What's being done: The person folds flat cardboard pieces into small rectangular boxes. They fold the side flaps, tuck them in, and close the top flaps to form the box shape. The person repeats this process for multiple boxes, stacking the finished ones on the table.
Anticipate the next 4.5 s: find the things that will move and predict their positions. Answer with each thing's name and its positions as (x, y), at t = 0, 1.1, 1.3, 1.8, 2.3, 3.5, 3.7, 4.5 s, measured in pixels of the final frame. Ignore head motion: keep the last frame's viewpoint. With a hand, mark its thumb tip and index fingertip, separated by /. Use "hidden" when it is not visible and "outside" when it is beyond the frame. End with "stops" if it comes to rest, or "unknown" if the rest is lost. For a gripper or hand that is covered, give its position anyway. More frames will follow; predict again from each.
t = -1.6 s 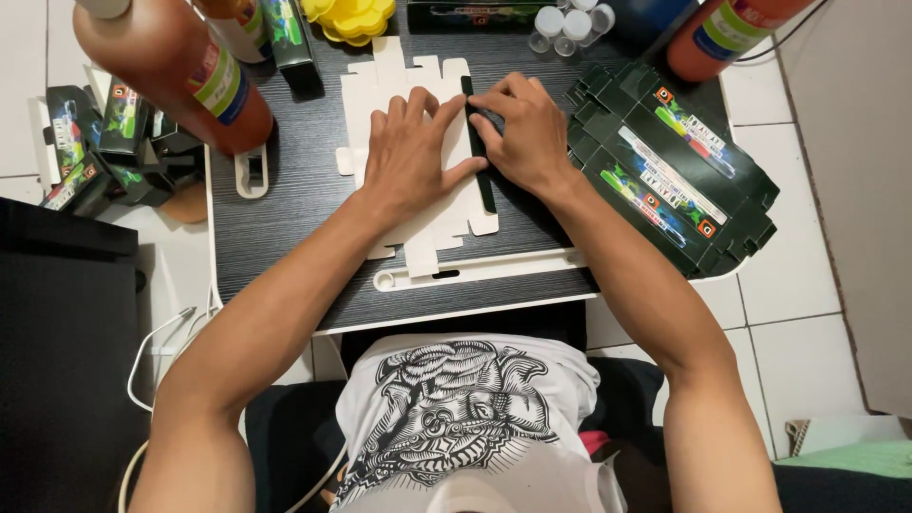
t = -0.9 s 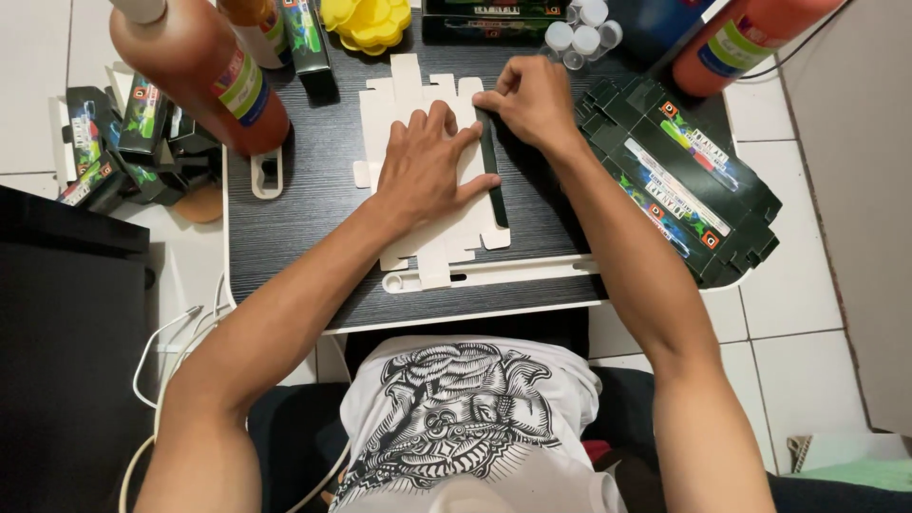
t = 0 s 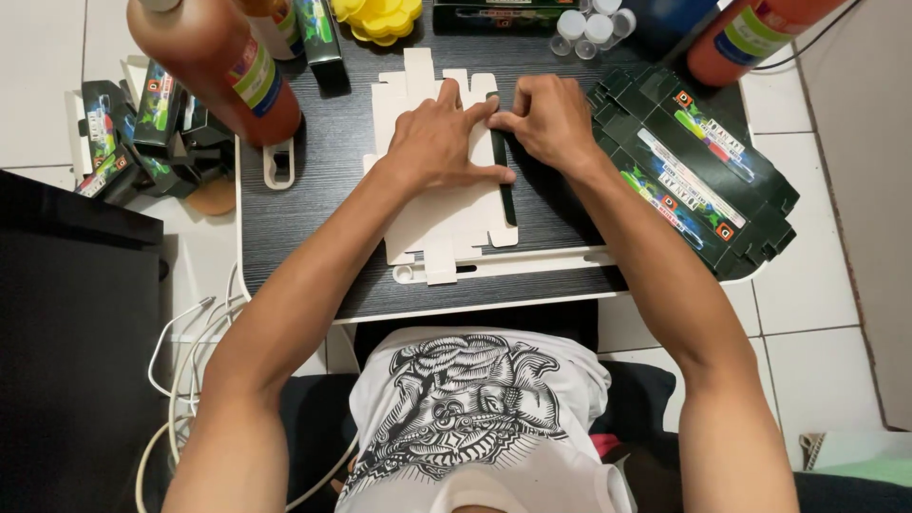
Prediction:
left hand: (517, 176)/(493, 101) (502, 143)/(494, 100) (500, 143)/(495, 101) (509, 181)/(483, 73) (508, 185)/(488, 95) (503, 142)/(467, 116) (505, 125)/(464, 133) (504, 124)/(500, 137)
right hand: (487, 121)/(523, 122) (499, 217)/(539, 219) (501, 224)/(536, 225) (490, 151)/(523, 137) (483, 98)/(518, 95) (506, 208)/(540, 211) (511, 143)/(524, 161) (517, 118)/(522, 123)

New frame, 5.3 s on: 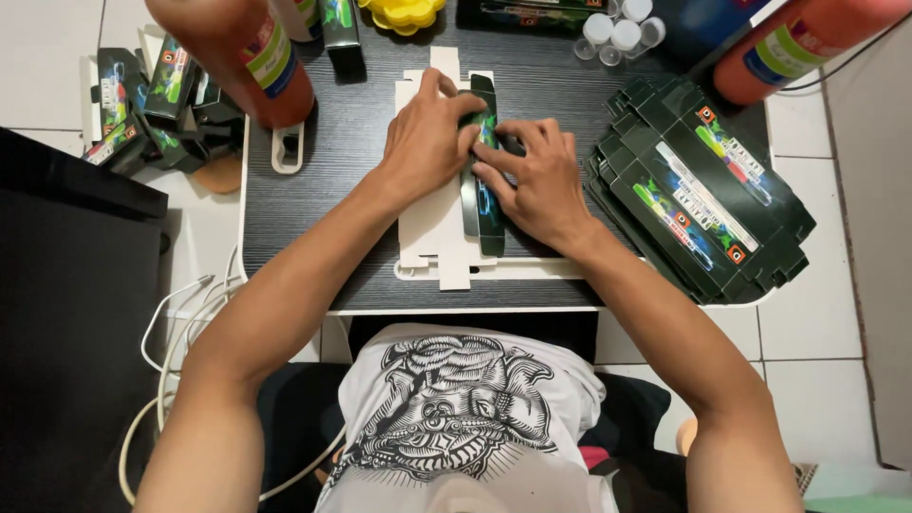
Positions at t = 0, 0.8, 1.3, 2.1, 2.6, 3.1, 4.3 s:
left hand: (475, 125)/(481, 104) (472, 154)/(471, 118) (477, 154)/(475, 112) (479, 155)/(472, 110) (483, 221)/(475, 111) stops
right hand: (478, 169)/(475, 150) (483, 99)/(509, 100) (480, 134)/(518, 137) (488, 221)/(527, 225) (488, 250)/(513, 211) (484, 217)/(513, 169) (472, 99)/(514, 99)

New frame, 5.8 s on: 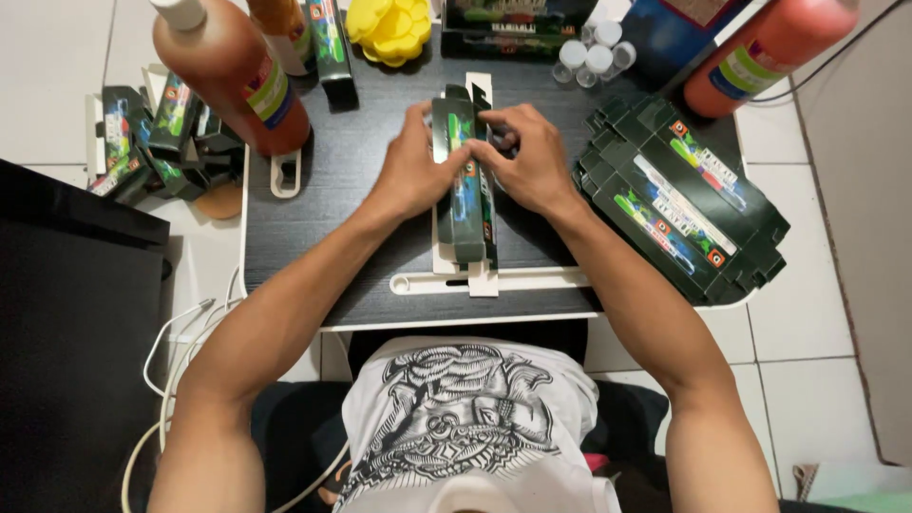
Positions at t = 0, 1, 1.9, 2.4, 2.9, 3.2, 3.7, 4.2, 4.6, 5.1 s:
left hand: (470, 149)/(436, 106) (468, 180)/(465, 135) (475, 207)/(460, 136) (477, 207)/(464, 124) (478, 205)/(463, 126) (478, 204)/(465, 127) (480, 206)/(463, 128) (478, 208)/(464, 129) (475, 227)/(465, 128) (473, 228)/(464, 129)
right hand: (469, 145)/(482, 114) (475, 164)/(483, 127) (468, 102)/(498, 114) (470, 96)/(506, 113) (467, 111)/(503, 119) (472, 134)/(511, 138) (480, 178)/(519, 184) (493, 230)/(538, 236) (488, 244)/(530, 221) (478, 201)/(517, 174)

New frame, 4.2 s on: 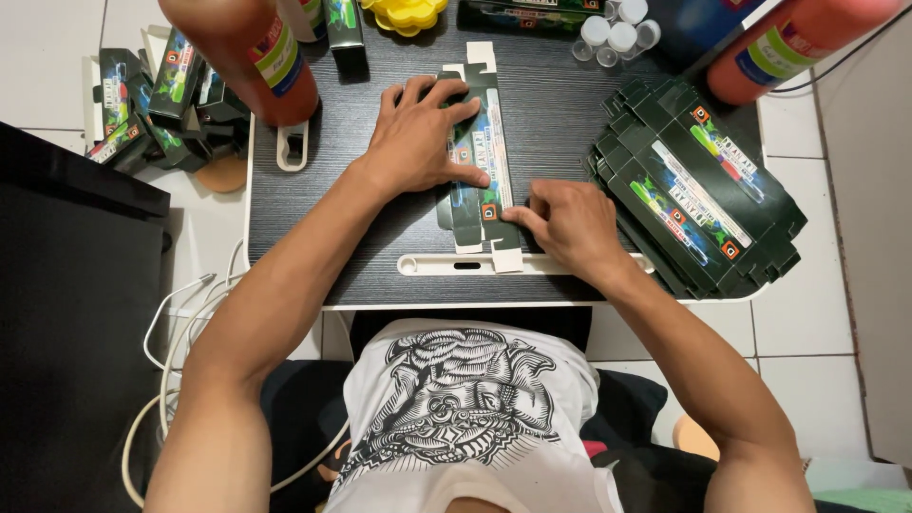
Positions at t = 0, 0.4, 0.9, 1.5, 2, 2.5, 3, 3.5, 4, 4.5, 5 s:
dark green printed cardboard box blank with white inside: (479, 160) (478, 159) (477, 160) (479, 158) (478, 158) (485, 156) (480, 151) (504, 128) (469, 126) (461, 127) (459, 131)
left hand: (490, 189)/(478, 106) (486, 209)/(480, 105) (483, 210)/(478, 106) (483, 208)/(480, 104) (484, 207)/(478, 103) (494, 201)/(481, 82) (466, 99)/(427, 42) (484, 143)/(486, 70) (479, 170)/(475, 175) (488, 164)/(487, 139) (488, 155)/(468, 140)
right hand: (504, 212)/(550, 220) (498, 226)/(542, 205) (490, 182)/(531, 155) (482, 119)/(522, 108) (482, 81)/(526, 98) (488, 66)/(524, 98) (488, 65)/(504, 90) (576, 78)/(543, 56) (513, 75)/(487, 50) (517, 143)/(514, 135) (499, 134)/(507, 109)

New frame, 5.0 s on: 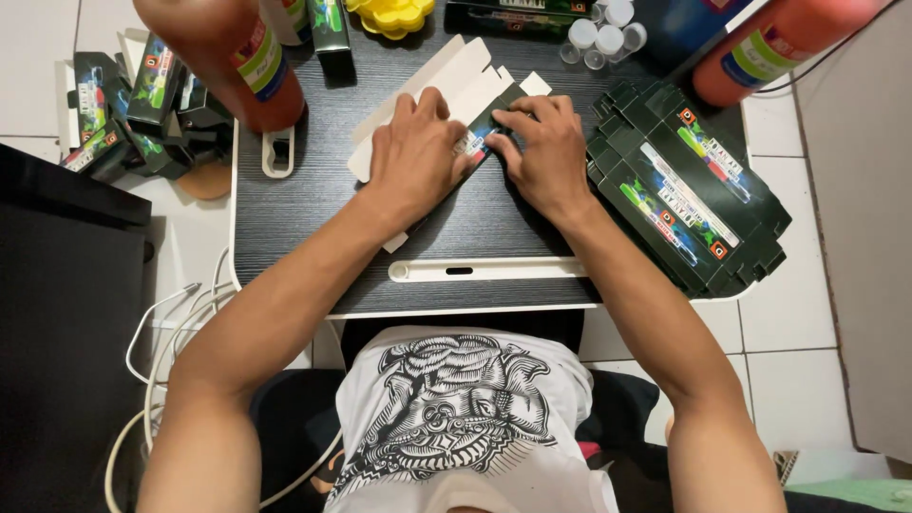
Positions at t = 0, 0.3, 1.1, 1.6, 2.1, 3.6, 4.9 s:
left hand: (478, 159)/(457, 144) (473, 177)/(473, 121) (477, 175)/(473, 114) (471, 179)/(473, 107) (471, 179)/(472, 108) (460, 200)/(476, 112) (493, 152)/(499, 89)
right hand: (488, 138)/(496, 113) (491, 124)/(523, 101) (495, 77)/(534, 85) (490, 98)/(529, 109) (478, 156)/(521, 159) (480, 103)/(532, 102) (494, 106)/(503, 101)

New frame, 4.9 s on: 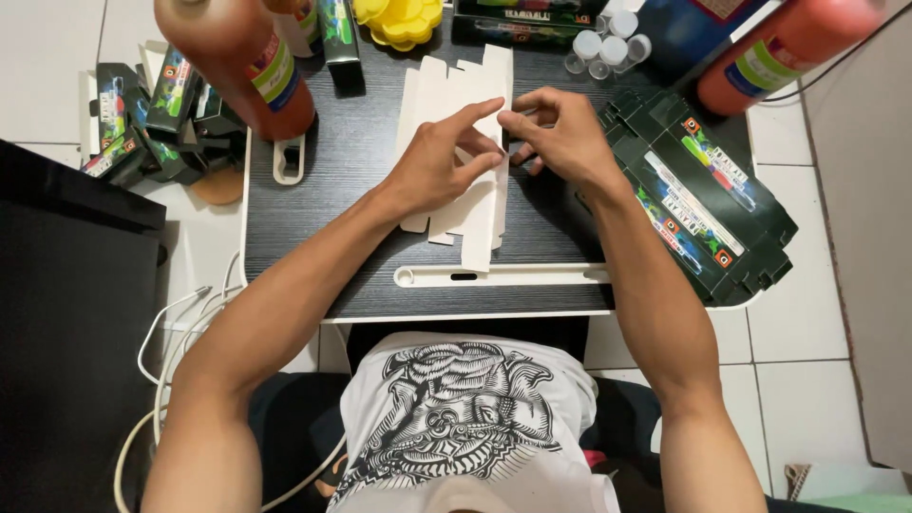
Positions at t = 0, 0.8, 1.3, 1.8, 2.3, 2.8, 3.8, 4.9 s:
dark green printed cardboard box blank with white inside: (455, 154) (452, 163) (451, 169) (451, 169) (450, 165) (449, 169) (546, 99) (468, 175)
left hand: (499, 161)/(505, 100) (475, 159)/(458, 111) (491, 160)/(494, 118) (489, 160)/(496, 147) (489, 162)/(491, 153) (472, 113)/(474, 80) (482, 130)/(509, 128) (464, 124)/(459, 66)
right hand: (500, 116)/(509, 111) (487, 143)/(499, 114) (502, 142)/(513, 133) (498, 144)/(523, 137) (498, 141)/(526, 136) (475, 156)/(506, 111) (692, 36)/(655, 36) (516, 143)/(527, 89)

